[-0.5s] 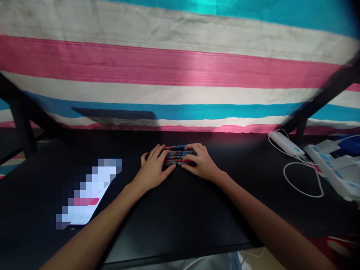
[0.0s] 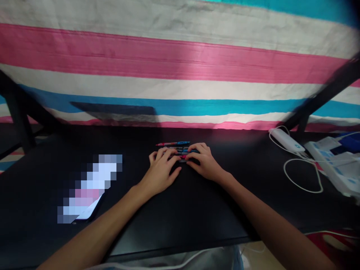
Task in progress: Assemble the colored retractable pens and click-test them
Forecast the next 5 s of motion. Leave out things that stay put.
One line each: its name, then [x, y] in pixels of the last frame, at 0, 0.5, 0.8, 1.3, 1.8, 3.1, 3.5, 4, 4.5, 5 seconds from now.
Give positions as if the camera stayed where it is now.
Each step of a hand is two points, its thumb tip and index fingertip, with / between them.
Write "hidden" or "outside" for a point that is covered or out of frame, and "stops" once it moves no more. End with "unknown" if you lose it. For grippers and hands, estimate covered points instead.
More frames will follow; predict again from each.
gray and black retractable pen: [180, 160] [184, 158] [178, 160] [181, 158] [179, 155] [182, 151] [182, 151] [183, 157] [182, 159] [184, 160]
left hand: [179, 167]/[182, 162] [185, 164]/[184, 159] [180, 162]/[178, 157] [174, 158]/[175, 156] [169, 154]/[169, 152] [168, 154]/[168, 150] [168, 155]/[169, 150] [171, 159]/[174, 153] [176, 165]/[178, 159] [181, 164]/[183, 163]
right hand: [189, 161]/[187, 160] [189, 166]/[192, 147] [183, 172]/[181, 163] [186, 164]/[184, 159] [190, 156]/[188, 155] [196, 151]/[194, 151] [199, 149]/[195, 151] [192, 158]/[189, 159] stops

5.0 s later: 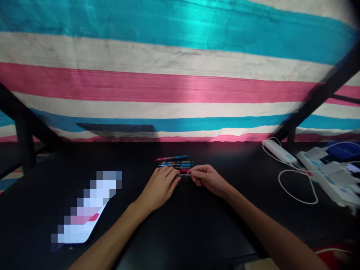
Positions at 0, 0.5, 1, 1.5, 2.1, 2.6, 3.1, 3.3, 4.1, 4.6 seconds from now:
gray and black retractable pen: [182, 175] [183, 174] [183, 175] [182, 173] [181, 173] [182, 172] [180, 181] [178, 186] [175, 182] [181, 169]
left hand: [179, 179]/[182, 178] [180, 177]/[182, 176] [179, 178]/[180, 176] [176, 177]/[177, 173] [175, 177]/[173, 173] [171, 175]/[173, 170] [170, 178]/[171, 177] [171, 175]/[166, 182] [170, 179]/[167, 186] [169, 174]/[168, 163]
right hand: [192, 173]/[189, 174] [192, 172]/[189, 173] [191, 172]/[188, 174] [192, 172]/[190, 174] [191, 172]/[189, 176] [191, 171]/[193, 179] [189, 178]/[188, 188] [185, 183]/[184, 194] [186, 187]/[178, 184] [193, 166]/[195, 177]

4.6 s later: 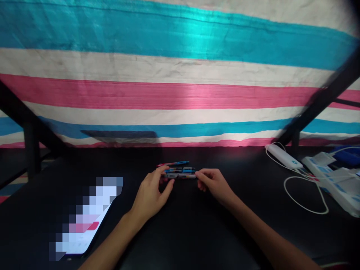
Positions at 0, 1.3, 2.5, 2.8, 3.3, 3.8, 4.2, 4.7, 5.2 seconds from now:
gray and black retractable pen: [183, 176] [182, 173] [181, 174] [181, 174] [182, 172] [182, 168] [182, 168] [184, 169] [183, 173]
left hand: [171, 182]/[170, 170] [164, 173]/[164, 177] [165, 173]/[165, 173] [165, 174]/[165, 173] [165, 173]/[165, 173] [162, 170]/[161, 169] [162, 170]/[160, 169] [164, 172]/[163, 170] [168, 177]/[167, 175]
right hand: [195, 173]/[197, 185] [201, 168]/[198, 179] [198, 172]/[195, 173] [198, 174]/[195, 172] [202, 171]/[201, 169] [214, 161]/[215, 160] [215, 161]/[216, 160] [209, 164]/[210, 164] [199, 173]/[198, 172]

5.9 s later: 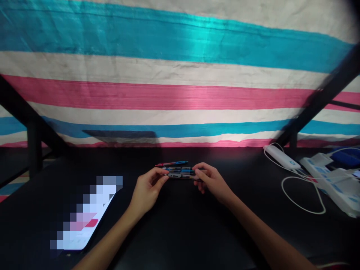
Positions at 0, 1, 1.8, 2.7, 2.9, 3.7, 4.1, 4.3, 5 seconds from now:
gray and black retractable pen: [183, 176] [181, 175] [182, 175] [183, 179] [182, 178] [191, 178] [209, 171] [216, 181] [215, 183]
left hand: [168, 177]/[168, 174] [165, 176]/[166, 174] [169, 176]/[165, 185] [171, 182]/[165, 193] [170, 182]/[169, 188] [178, 192]/[180, 188] [175, 189]/[179, 188] [174, 188]/[178, 188] [172, 187]/[176, 189]
right hand: [196, 172]/[194, 173] [193, 174]/[194, 183] [195, 173]/[194, 175] [194, 180]/[193, 177] [194, 174]/[195, 179] [205, 163]/[203, 163] [221, 154]/[221, 155] [225, 157]/[230, 166] [222, 160]/[224, 164]

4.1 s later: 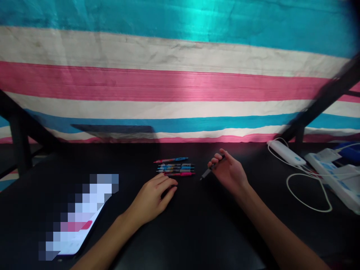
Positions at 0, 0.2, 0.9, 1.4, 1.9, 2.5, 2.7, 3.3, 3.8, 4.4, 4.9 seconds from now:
gray and black retractable pen: [211, 168] [218, 180] [218, 183] [217, 182] [220, 181] [221, 179] [220, 180] [222, 177] [223, 167] [219, 168] [221, 169]
pink retractable pen: [177, 174] [177, 174] [177, 174] [177, 174] [177, 174] [177, 174] [177, 174] [177, 174] [177, 175] [179, 165] [177, 158]
left hand: [174, 188]/[178, 187] [173, 187]/[177, 187] [171, 186]/[175, 188] [171, 186]/[174, 188] [170, 185]/[173, 188] [165, 179]/[170, 174] [163, 179]/[167, 172] [162, 179]/[165, 172] [162, 177]/[163, 174] [164, 172]/[164, 171] [165, 172]/[164, 170]
right hand: [224, 151]/[223, 151] [228, 153]/[233, 164] [225, 157]/[227, 162] [226, 156]/[226, 162] [225, 155]/[224, 159] [227, 154]/[227, 159] [227, 155]/[227, 159] [227, 154]/[227, 159] [219, 158]/[216, 148] [215, 168]/[215, 167] [214, 167]/[214, 162]

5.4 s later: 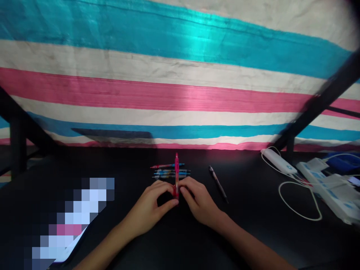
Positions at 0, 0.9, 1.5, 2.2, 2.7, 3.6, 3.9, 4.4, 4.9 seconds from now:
pink retractable pen: [177, 176] [179, 174] [179, 176] [180, 182] [175, 195] [172, 195] [172, 193] [171, 193] [180, 177]
left hand: [178, 199]/[177, 199] [161, 180]/[160, 172] [160, 179]/[162, 174] [168, 188]/[173, 182] [169, 188]/[163, 194] [167, 190]/[159, 199] [165, 188]/[157, 196] [165, 188]/[159, 192] [161, 180]/[163, 178]
right hand: [182, 191]/[175, 194] [193, 177]/[191, 177] [191, 181]/[190, 176] [190, 182]/[189, 180] [181, 194]/[180, 210] [181, 199]/[175, 196] [178, 197]/[178, 196] [178, 196]/[179, 202] [195, 175]/[193, 179]

